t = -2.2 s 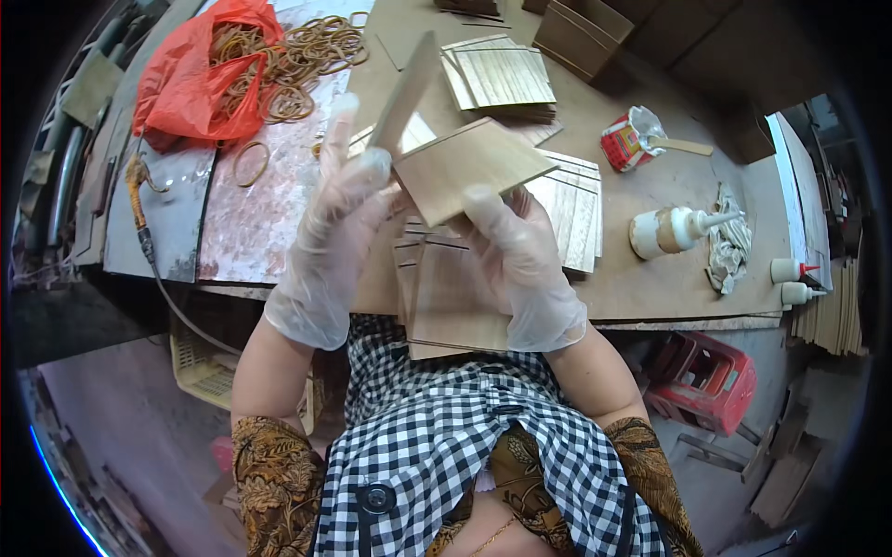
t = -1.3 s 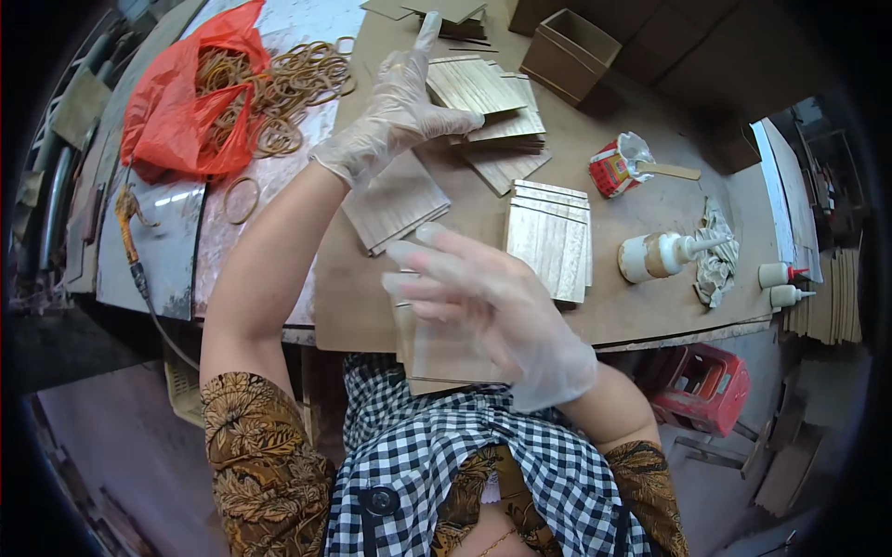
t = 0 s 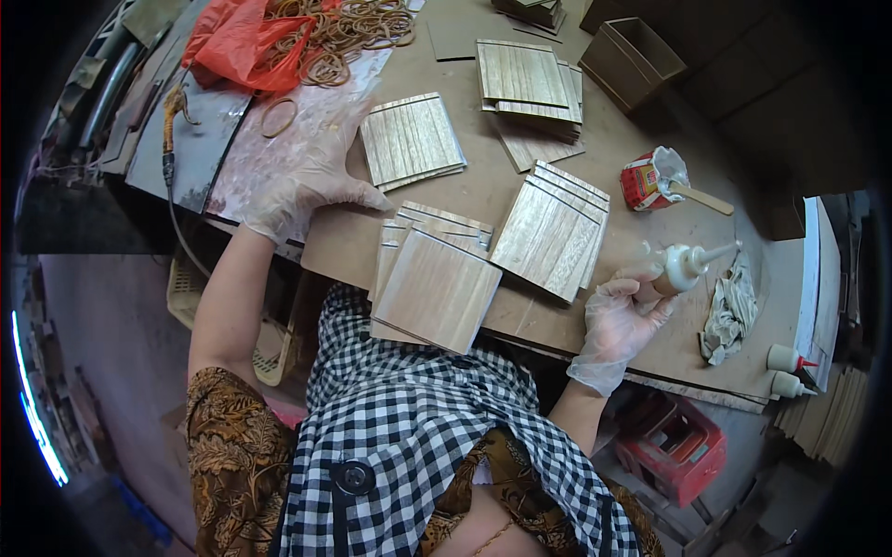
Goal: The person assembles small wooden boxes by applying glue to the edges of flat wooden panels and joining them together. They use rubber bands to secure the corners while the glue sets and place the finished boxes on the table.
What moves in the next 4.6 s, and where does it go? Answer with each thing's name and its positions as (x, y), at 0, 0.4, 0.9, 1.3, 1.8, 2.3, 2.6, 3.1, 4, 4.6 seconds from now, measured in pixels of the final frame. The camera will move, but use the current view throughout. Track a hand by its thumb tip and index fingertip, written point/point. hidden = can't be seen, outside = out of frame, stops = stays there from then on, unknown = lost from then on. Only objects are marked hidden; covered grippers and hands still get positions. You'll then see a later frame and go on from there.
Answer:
white glue squeeze bottle: (669, 272) (678, 275) (693, 283) (691, 282) (691, 272) (675, 233) (531, 71) (441, 37) (389, 42) (369, 43)
right hand: (681, 299)/(662, 251) (687, 295)/(667, 242) (685, 303)/(640, 224) (681, 328)/(647, 252) (702, 296)/(700, 241) (670, 263)/(706, 190) (537, 76)/(540, 34) (436, 20)/outside (393, 57)/(407, 4) (358, 52)/outside

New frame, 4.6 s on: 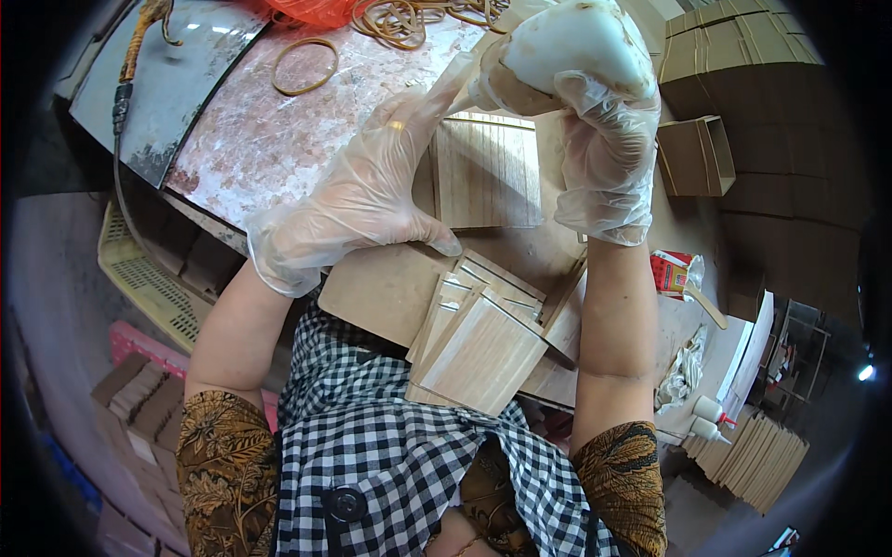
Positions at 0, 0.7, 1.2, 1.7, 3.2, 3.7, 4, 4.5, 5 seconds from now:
white glue squeeze bottle: (560, 61) (569, 65) (587, 66) (632, 90) (554, 46) (696, 193) (699, 303) (694, 314) (673, 245)
grooved light wooden panel: (488, 170) (488, 170) (488, 170) (488, 170) (488, 170) (491, 173) (574, 162) (650, 172) (650, 172)
left hand: (447, 232)/(454, 83) (447, 242)/(451, 86) (447, 236)/(457, 86) (449, 238)/(455, 93) (450, 234)/(452, 85) (446, 236)/(448, 69) (486, 227)/outside (566, 194)/(607, 56) (594, 348)/(608, 175)
right hand: (576, 88)/outside (580, 69)/outside (603, 49)/(605, 11) (653, 86)/(660, 55) (575, 14)/(572, 3) (743, 213)/(726, 170) (732, 333)/(718, 274) (722, 347)/(709, 289) (729, 287)/(696, 206)

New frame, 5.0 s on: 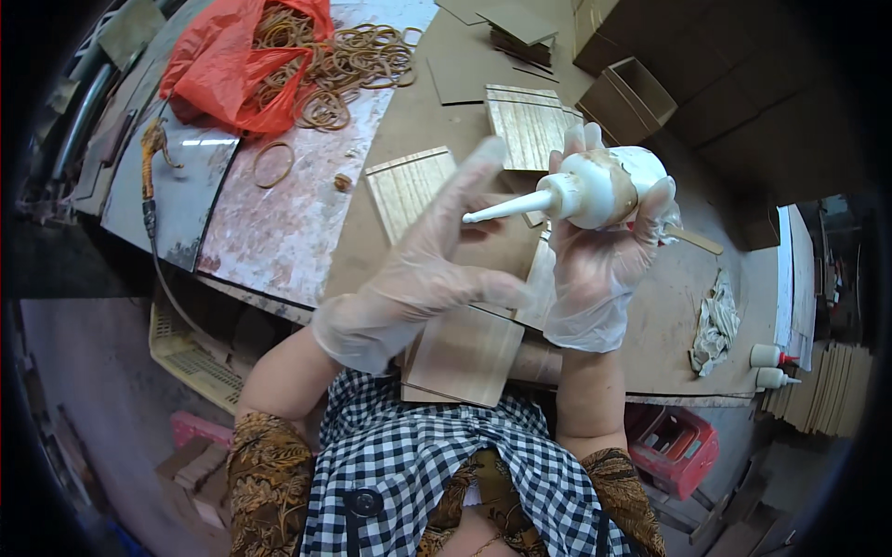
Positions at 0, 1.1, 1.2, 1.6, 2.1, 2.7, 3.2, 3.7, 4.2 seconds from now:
white glue squeeze bottle: (602, 188) (475, 105) (466, 101) (440, 100) (432, 98) (427, 99) (457, 89) (503, 83) (520, 88)
left hand: (519, 300)/(495, 156) (414, 259)/(352, 135) (413, 267)/(359, 142) (415, 261)/(355, 138) (416, 261)/(357, 139) (415, 262)/(358, 143) (416, 264)/(359, 146) (416, 260)/(362, 151) (413, 265)/(364, 153)
right hand: (674, 197)/(610, 142) (461, 92)/(476, 74) (447, 97)/(468, 70) (412, 109)/(445, 64) (402, 110)/(430, 66) (397, 115)/(429, 67) (428, 99)/(455, 57) (475, 86)/(508, 47) (496, 85)/(532, 54)

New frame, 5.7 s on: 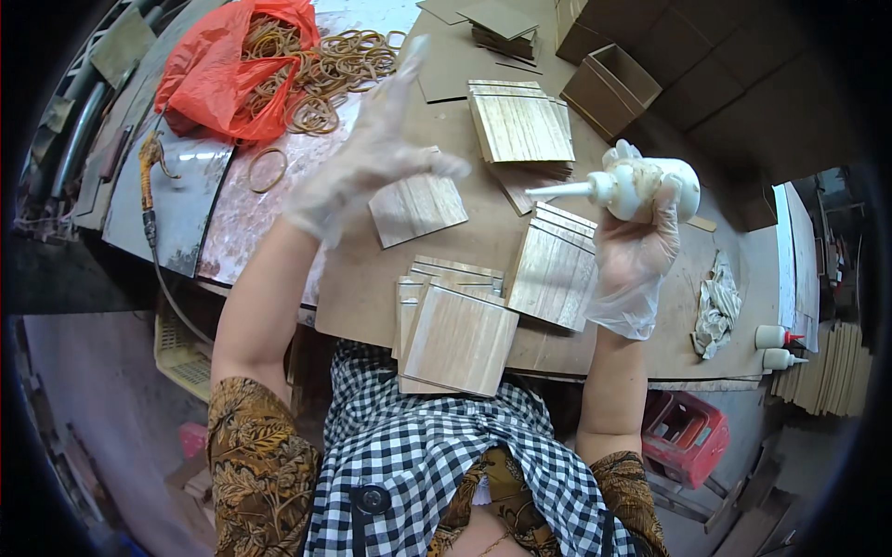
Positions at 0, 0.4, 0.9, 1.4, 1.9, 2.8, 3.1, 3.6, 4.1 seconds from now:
white glue squeeze bottle: (645, 189) (486, 91) (426, 91) (408, 96) (429, 88) (497, 81) (526, 84) (673, 271) (681, 304)
left hand: (453, 176)/(421, 46) (400, 252)/(371, 139) (397, 253)/(363, 136) (399, 251)/(365, 136) (400, 252)/(367, 142) (397, 255)/(364, 148) (393, 251)/(368, 153) (372, 253)/(353, 159) (389, 256)/(384, 126)
right hand: (675, 190)/(641, 156) (475, 88)/(484, 55) (398, 115)/(421, 65) (384, 120)/(413, 69) (408, 100)/(426, 59) (471, 88)/(503, 51) (504, 94)/(523, 57) (699, 278)/(678, 239) (695, 319)/(684, 286)

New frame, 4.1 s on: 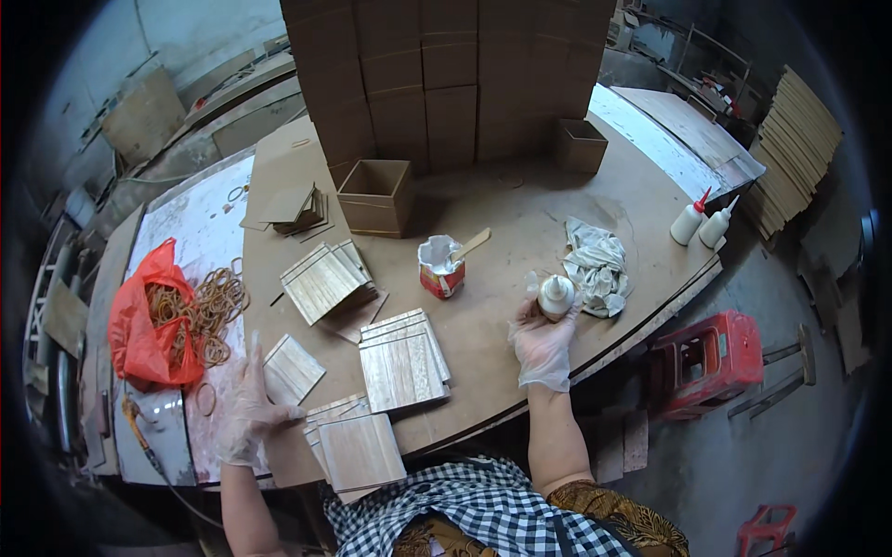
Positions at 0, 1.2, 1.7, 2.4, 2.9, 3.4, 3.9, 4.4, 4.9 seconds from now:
grooved light wooden panel: (291, 370) (277, 371) (321, 414) (312, 403) (286, 384) stops
left hand: (302, 421)/(251, 340) (279, 413)/(240, 325) (327, 466)/(279, 363) (319, 453)/(270, 362) (294, 428)/(251, 351) (292, 432)/(249, 359) (362, 503)/(330, 399) (362, 497)/(339, 404) (361, 498)/(338, 411)
right hand: (582, 294)/(550, 280) (566, 315)/(533, 305) (564, 313)/(532, 303) (561, 318)/(533, 307) (557, 321)/(529, 311) (560, 317)/(534, 304) (558, 318)/(533, 310) (557, 321)/(533, 316) (524, 362)/(495, 361)

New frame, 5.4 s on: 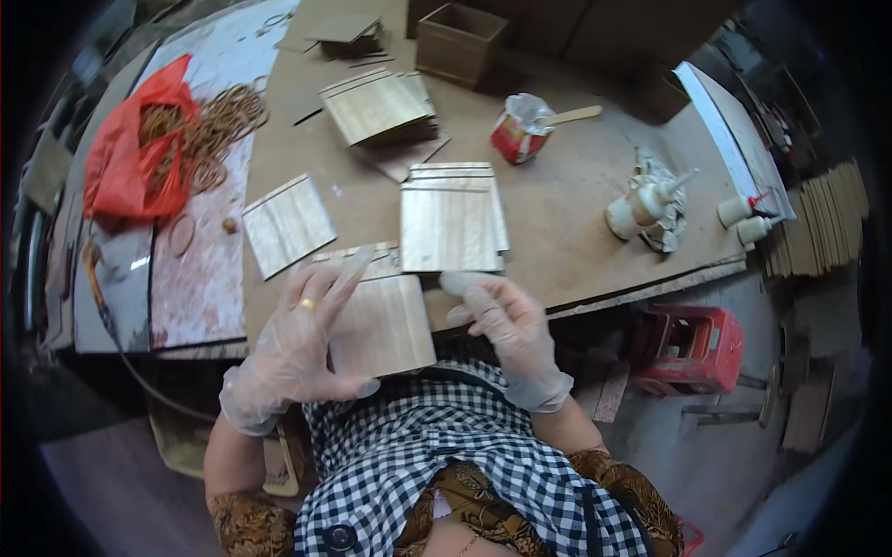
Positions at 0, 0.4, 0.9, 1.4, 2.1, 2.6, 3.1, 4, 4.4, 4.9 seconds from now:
grooved light wooden panel: (379, 326) (373, 320) (359, 316) (357, 342) (259, 303) (249, 305) (266, 305) (266, 305) (266, 305) (256, 298)
thin brown square board: (301, 100) (301, 100) (301, 100) (301, 100) (301, 100) (301, 100) (324, 97) (270, 157) (271, 184) (261, 184)
left hand: (361, 382)/(363, 259) (369, 389)/(354, 254) (360, 390)/(323, 250) (364, 422)/(296, 273) (271, 364)/(212, 265) (232, 330)/(187, 251) (284, 371)/(213, 340) (277, 361)/(192, 290) (270, 368)/(214, 271) (251, 356)/(195, 256)
right hand: (471, 296)/(458, 280) (494, 283)/(481, 275) (481, 300)/(465, 295) (433, 402)/(403, 315) (517, 265)/(492, 249) (293, 131)/(310, 73) (301, 118)/(331, 62) (291, 124)/(265, 118) (281, 171)/(270, 160) (271, 170)/(260, 161)

